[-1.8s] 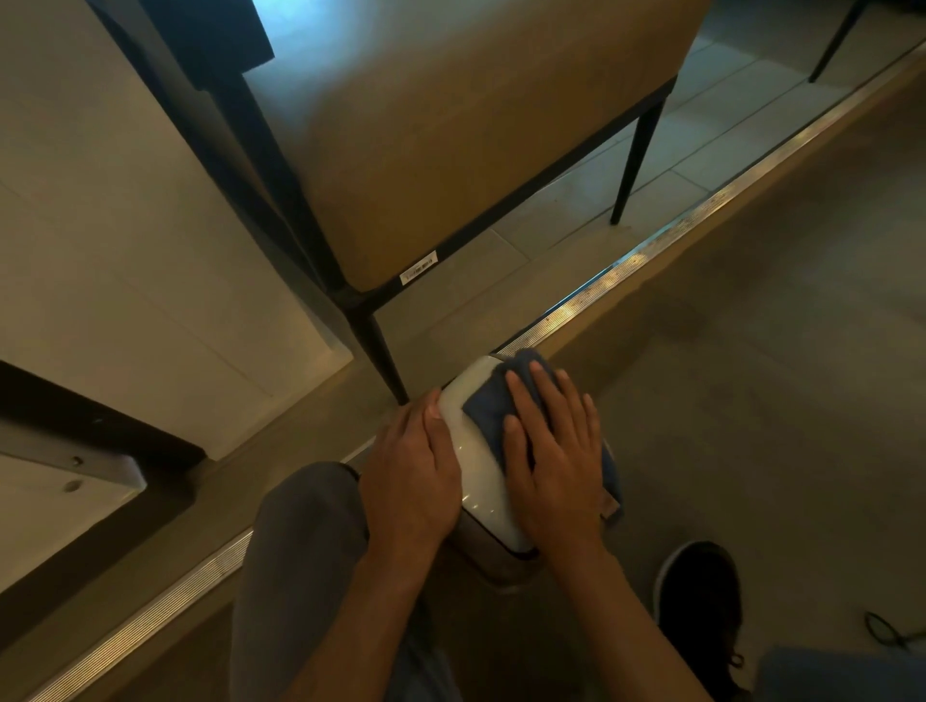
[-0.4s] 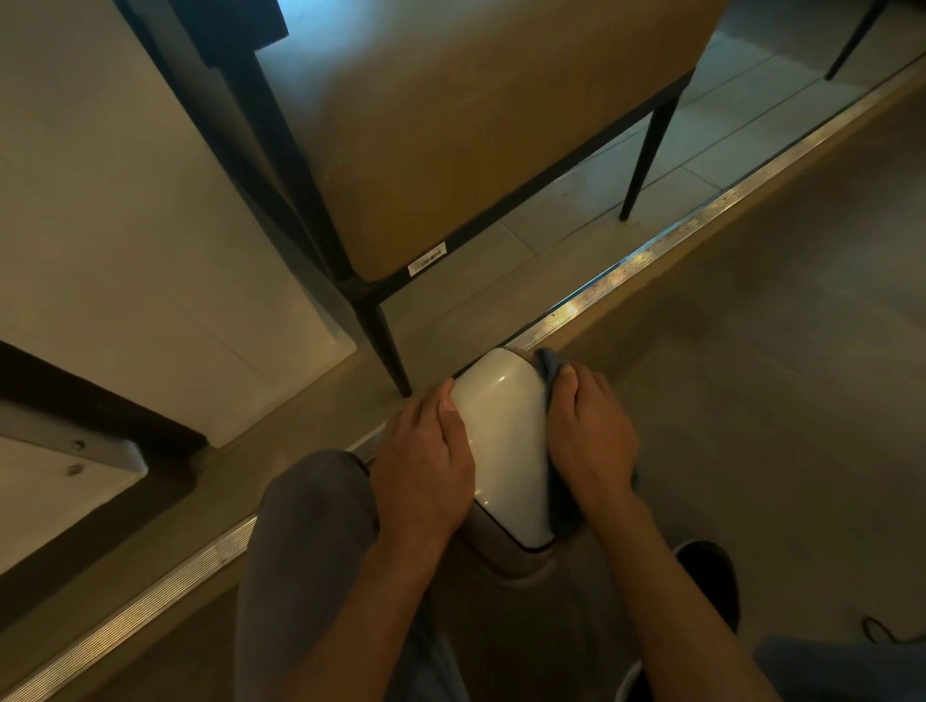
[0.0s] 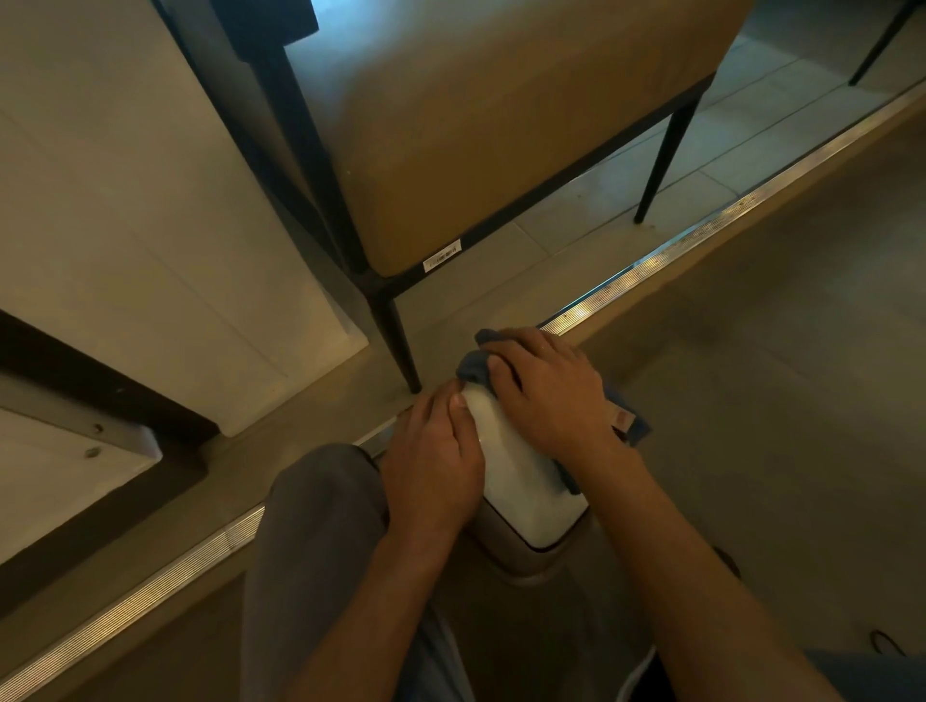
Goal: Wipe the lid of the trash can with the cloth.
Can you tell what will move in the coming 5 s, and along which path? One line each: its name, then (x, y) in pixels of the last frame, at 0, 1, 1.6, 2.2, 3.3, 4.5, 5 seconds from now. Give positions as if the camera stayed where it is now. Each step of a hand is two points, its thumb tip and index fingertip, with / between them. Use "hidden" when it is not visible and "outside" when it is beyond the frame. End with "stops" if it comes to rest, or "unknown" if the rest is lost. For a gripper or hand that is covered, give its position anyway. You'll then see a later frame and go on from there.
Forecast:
blue cloth: (550, 398) (563, 408) (576, 434) (568, 413) (573, 423) stops
right hand: (492, 355)/(483, 348) (516, 367)/(513, 344) (573, 355)/(558, 377) (547, 397)/(559, 354) (555, 398)/(574, 360) (538, 345)/(548, 335) (542, 411)/(557, 364)

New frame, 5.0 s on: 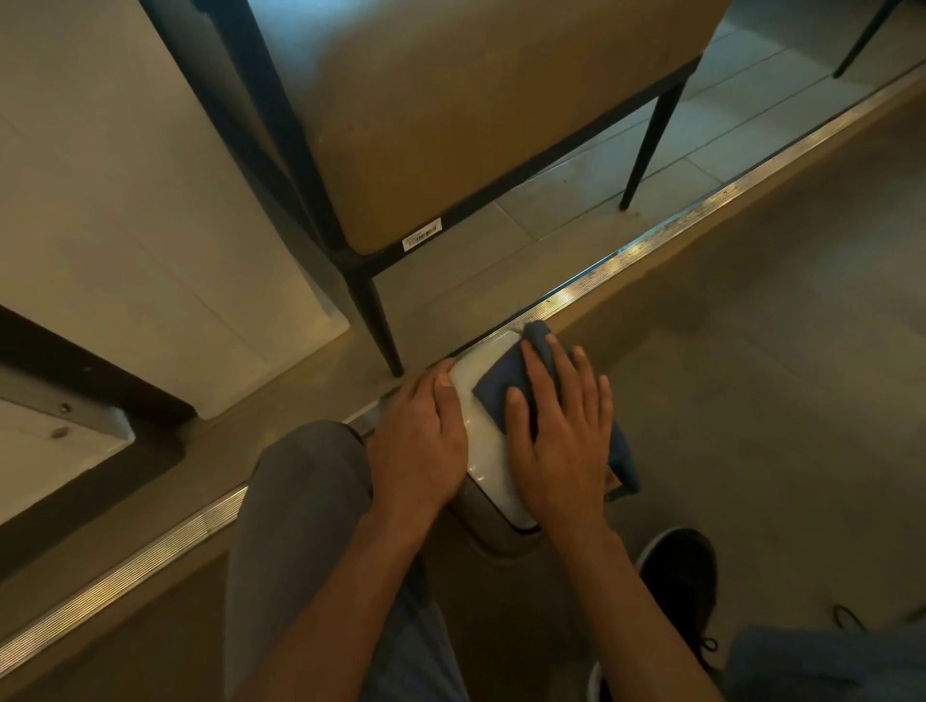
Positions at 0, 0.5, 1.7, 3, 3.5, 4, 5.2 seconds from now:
blue cloth: (544, 402) (560, 390) (472, 361) (477, 396) (509, 332) (469, 356) (485, 377)
left hand: (441, 374)/(449, 357) (447, 374)/(450, 360) (464, 313)/(461, 294) (508, 425)/(501, 406) (502, 313)/(501, 312) (461, 343)/(469, 338) (488, 371)/(488, 348)
right hand: (519, 389)/(535, 344) (548, 325)/(541, 322) (494, 348)/(509, 254) (512, 343)/(517, 323) (518, 348)/(525, 320) (525, 345)/(533, 323) (530, 344)/(528, 330)

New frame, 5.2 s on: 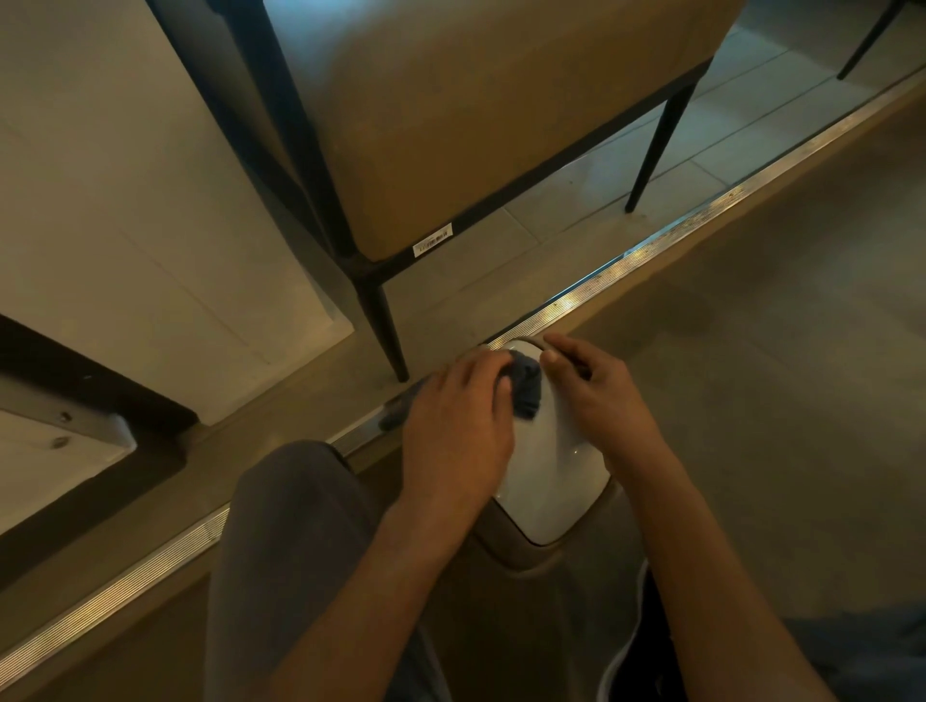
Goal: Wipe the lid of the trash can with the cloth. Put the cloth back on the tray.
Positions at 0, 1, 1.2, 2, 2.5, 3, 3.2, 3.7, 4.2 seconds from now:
blue cloth: (499, 388) (474, 419) (478, 414) (471, 359) (492, 293) (517, 264) (511, 282) (511, 277) hidden
left hand: (502, 381)/(502, 358) (516, 480)/(514, 434) (502, 449)/(501, 419) (433, 277)/(444, 269) (425, 245)/(421, 232) (509, 241)/(485, 196) (499, 257)/(482, 224) (492, 291)/(485, 267) unknown
right hand: (544, 353)/(541, 338) (549, 351)/(545, 336) (549, 350)/(546, 335) (500, 297)/(485, 281) (501, 225)/(508, 228) (515, 210)/(530, 214) (508, 248)/(512, 238) (527, 238)/(507, 246) unknown

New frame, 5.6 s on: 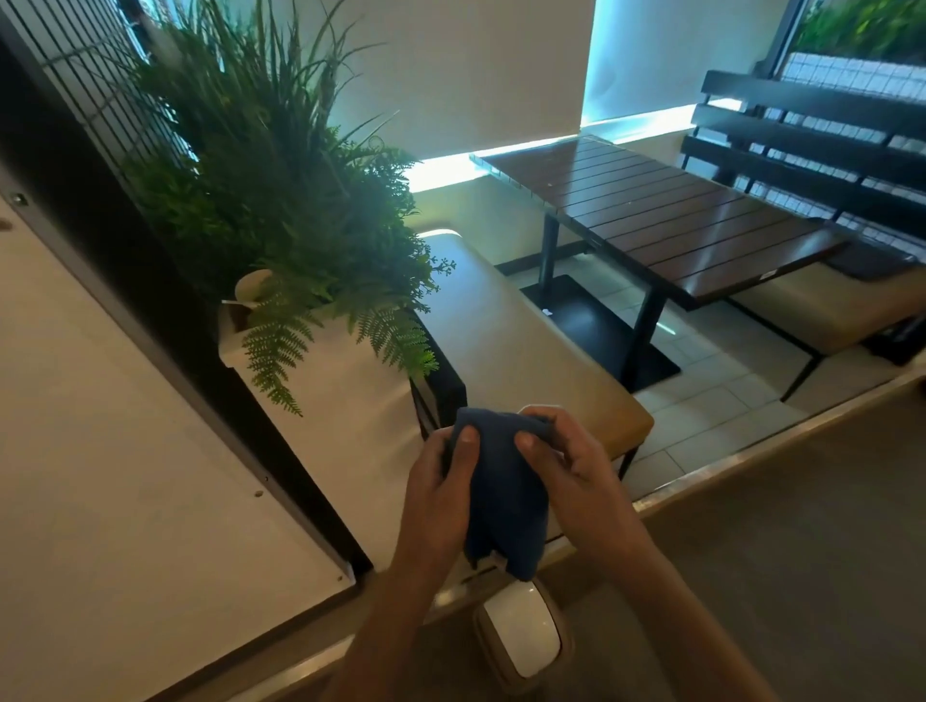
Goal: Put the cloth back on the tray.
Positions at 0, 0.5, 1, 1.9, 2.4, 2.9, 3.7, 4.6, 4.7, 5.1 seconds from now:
blue cloth: (503, 485) (600, 497) (818, 521) outside outside outside outside outside outside (900, 224)
left hand: (472, 432)/(482, 438) (571, 443)/(576, 435) (788, 458)/(791, 458) outside outside outside outside outside outside (885, 216)/(877, 222)
right hand: (524, 438)/(514, 419) (623, 447)/(610, 439) (846, 480)/(828, 465) outside outside outside outside outside outside (892, 213)/(885, 217)

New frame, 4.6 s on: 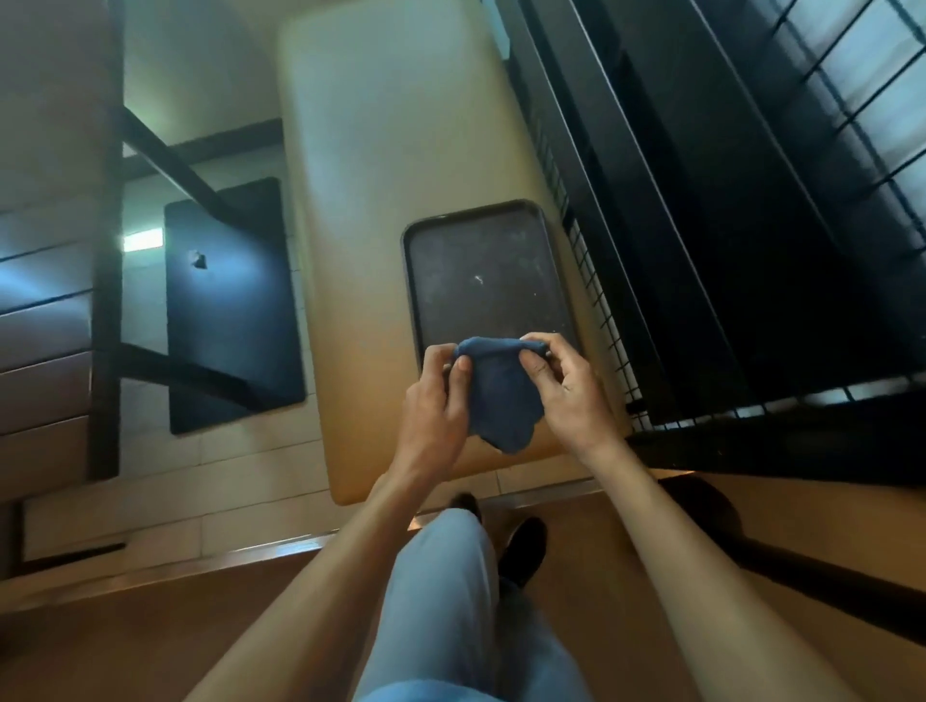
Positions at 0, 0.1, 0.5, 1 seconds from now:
blue cloth: (501, 391) (503, 367) (498, 337) (488, 331)
left hand: (464, 358)/(468, 354) (466, 336)/(470, 334) (468, 310)/(468, 313) (460, 299)/(461, 302)
right hand: (524, 352)/(516, 345) (523, 331)/(516, 323) (508, 300)/(503, 298) (497, 292)/(492, 288)

